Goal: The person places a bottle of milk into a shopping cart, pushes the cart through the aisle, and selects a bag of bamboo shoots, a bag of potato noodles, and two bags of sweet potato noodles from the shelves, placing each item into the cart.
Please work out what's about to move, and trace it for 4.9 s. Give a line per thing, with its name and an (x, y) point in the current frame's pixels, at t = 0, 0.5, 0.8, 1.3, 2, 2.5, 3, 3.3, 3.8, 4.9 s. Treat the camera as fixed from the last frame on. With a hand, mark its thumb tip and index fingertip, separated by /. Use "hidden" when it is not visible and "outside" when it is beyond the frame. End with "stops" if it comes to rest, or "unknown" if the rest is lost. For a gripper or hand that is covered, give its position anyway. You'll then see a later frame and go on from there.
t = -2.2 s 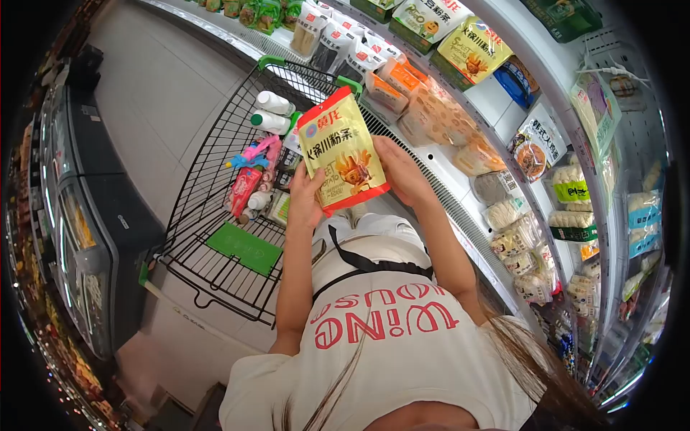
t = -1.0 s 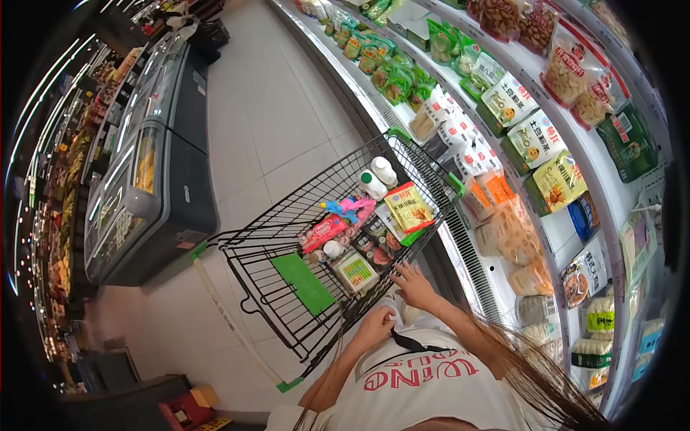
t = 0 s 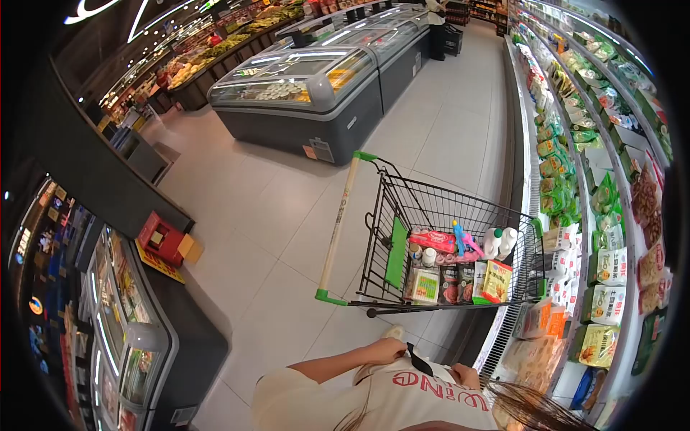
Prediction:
black wire shopping cart with green trim: (442, 248) (442, 248) (442, 248) (442, 248) (442, 248) (442, 248) (436, 245) (437, 246) (438, 256) (421, 292)
left hand: (396, 356)/(399, 354) (372, 354)/(378, 351) (379, 347)/(385, 345) (375, 342)/(376, 338) (428, 359)/(434, 360) (418, 346)/(424, 346) (417, 313)/(413, 305) (419, 309)/(411, 309) (422, 322)/(417, 318) (390, 361)/(383, 356)
right hand: (450, 372)/(453, 372) (446, 370)/(448, 369) (454, 387)/(456, 386) (446, 370)/(450, 372) (453, 361)/(454, 363) (451, 328)/(453, 321) (428, 306)/(432, 305) (428, 305)/(432, 305) (430, 319)/(436, 318) (394, 361)/(400, 362)

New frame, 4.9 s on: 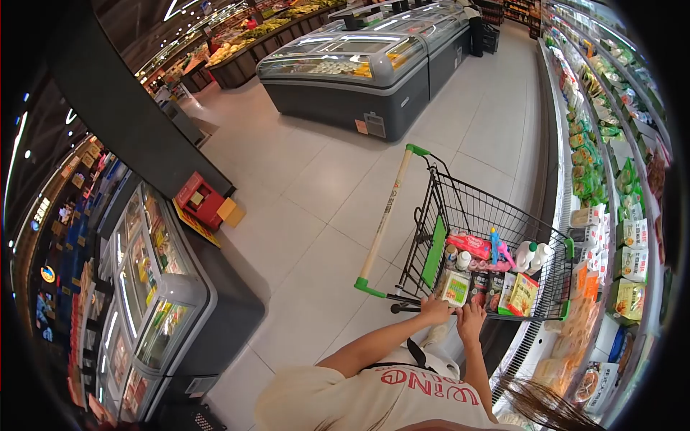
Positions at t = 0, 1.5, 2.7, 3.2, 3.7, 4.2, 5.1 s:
black wire shopping cart with green trim: (477, 251) (434, 336) (399, 377) (399, 379) (397, 383) (390, 374) (390, 370)
left hand: (453, 311)/(444, 308) (388, 378)/(382, 371) (337, 390)/(335, 379) stops
right hand: (459, 308)/(464, 310) (393, 381)/(400, 382) (339, 393)/(346, 396) (336, 399)/(344, 403) (335, 398)/(343, 402) (341, 398)/(344, 400) (340, 396)/(344, 399)

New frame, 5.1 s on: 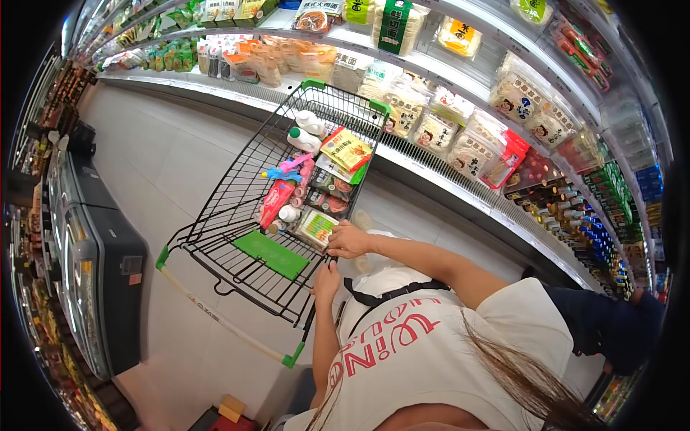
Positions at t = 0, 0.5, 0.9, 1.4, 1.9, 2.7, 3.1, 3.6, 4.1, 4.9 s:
black wire shopping cart with green trim: (286, 210) (285, 205) (292, 194) (281, 190) (260, 189) (244, 178) (238, 178) (237, 170) stops
white bag of Korean spicy noodles: (319, 15) (319, 15) (319, 15) (319, 15) (319, 15) (319, 15) (319, 15) (319, 15) (325, 40) (263, 96)
left hand: (332, 263)/(329, 270) (334, 244)/(332, 256) (326, 241)/(323, 253) (309, 229)/(310, 241) (288, 218)/(287, 228) (259, 200)/(259, 207) (256, 202)/(257, 209) (282, 107)/(283, 107) (333, 58)/(329, 56) (261, 114)/(262, 113)
right hand: (332, 255)/(337, 252) (336, 235)/(338, 231) (328, 237)/(327, 231) (311, 225)/(311, 219) (290, 213)/(291, 208) (265, 172)/(265, 169) (262, 170)/(263, 166) (290, 96)/(293, 89) (353, 59)/(362, 62) (277, 91)/(279, 93)

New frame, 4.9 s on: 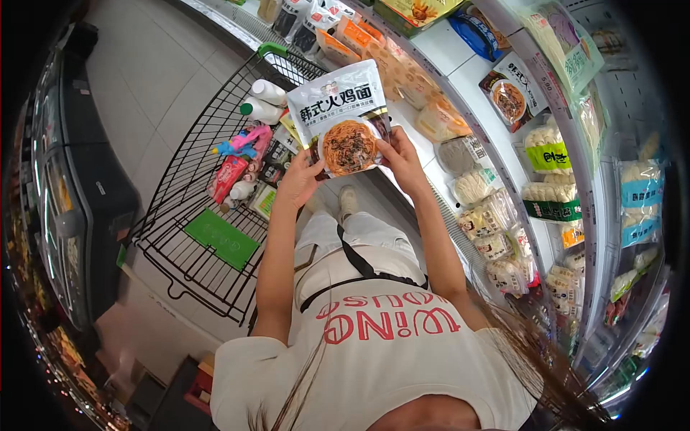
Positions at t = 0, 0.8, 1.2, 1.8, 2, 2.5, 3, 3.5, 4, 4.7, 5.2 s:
black wire shopping cart with green trim: (232, 189) (232, 189) (223, 200) (229, 221) (232, 231) (258, 219) (275, 236) (301, 238) (306, 259) (273, 233) (245, 219)
white bag of Korean spicy noodles: (341, 121) (294, 156) (299, 154) stops
left hand: (323, 158)/(321, 143) (289, 185)/(288, 180) (280, 240)/(284, 236) (272, 280)/(271, 278) (274, 291)/(272, 289) (284, 293)/(279, 290) (294, 310)/(285, 303) (327, 319)/(320, 315) (347, 334)/(341, 335) (315, 312)/(312, 312) (292, 293)/(290, 295)
right hand: (380, 140)/(379, 140) (283, 165)/(287, 160) (285, 245)/(285, 232) (283, 259)/(282, 248) (284, 264)/(285, 252) (292, 282)/(293, 258) (302, 302)/(305, 278) (339, 307)/(342, 293) (362, 320)/(365, 306) (330, 296)/(331, 279) (320, 258)/(325, 223)

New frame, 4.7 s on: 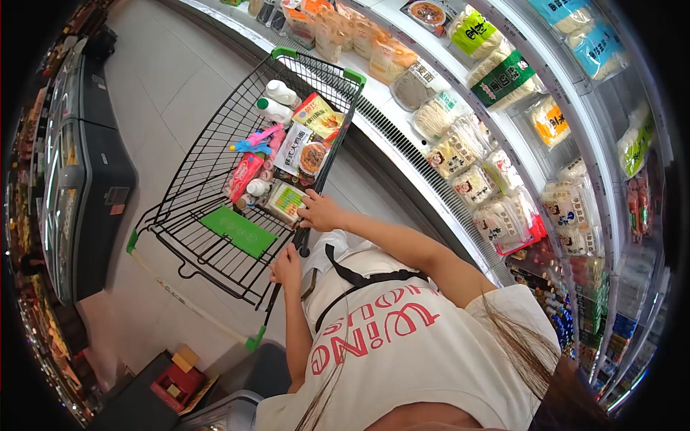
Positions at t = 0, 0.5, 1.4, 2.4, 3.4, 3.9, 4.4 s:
black wire shopping cart with green trim: (257, 189) (234, 180) (247, 164) (247, 164) (247, 164) (249, 167) (240, 173)
white bag of Korean spicy noodles: (302, 153) (302, 153) (296, 148) (275, 117) (435, 39) stops
left hand: (291, 245)/(294, 253) (269, 228)/(271, 235) (284, 148)/(287, 150) (257, 133)/(250, 128) (392, 63)/(391, 49) (284, 196)/(283, 190) (282, 190)/(279, 186)
right hand: (302, 227)/(302, 213) (287, 191)/(289, 163) (295, 129)/(304, 119) (293, 113)/(297, 115) (399, 71)/(412, 67) (291, 173)/(287, 164) (285, 170)/(284, 162)

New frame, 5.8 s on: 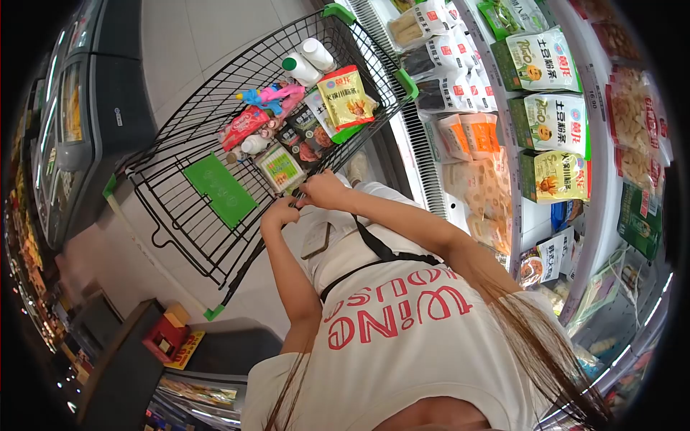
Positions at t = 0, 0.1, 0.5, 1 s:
left hand: (293, 220)/(296, 202) (296, 213)/(299, 197) (336, 124)/(331, 120) (330, 121)/(332, 113)
right hand: (299, 201)/(312, 193) (298, 178)/(306, 174) (358, 112)/(376, 113) (357, 121)/(365, 119)

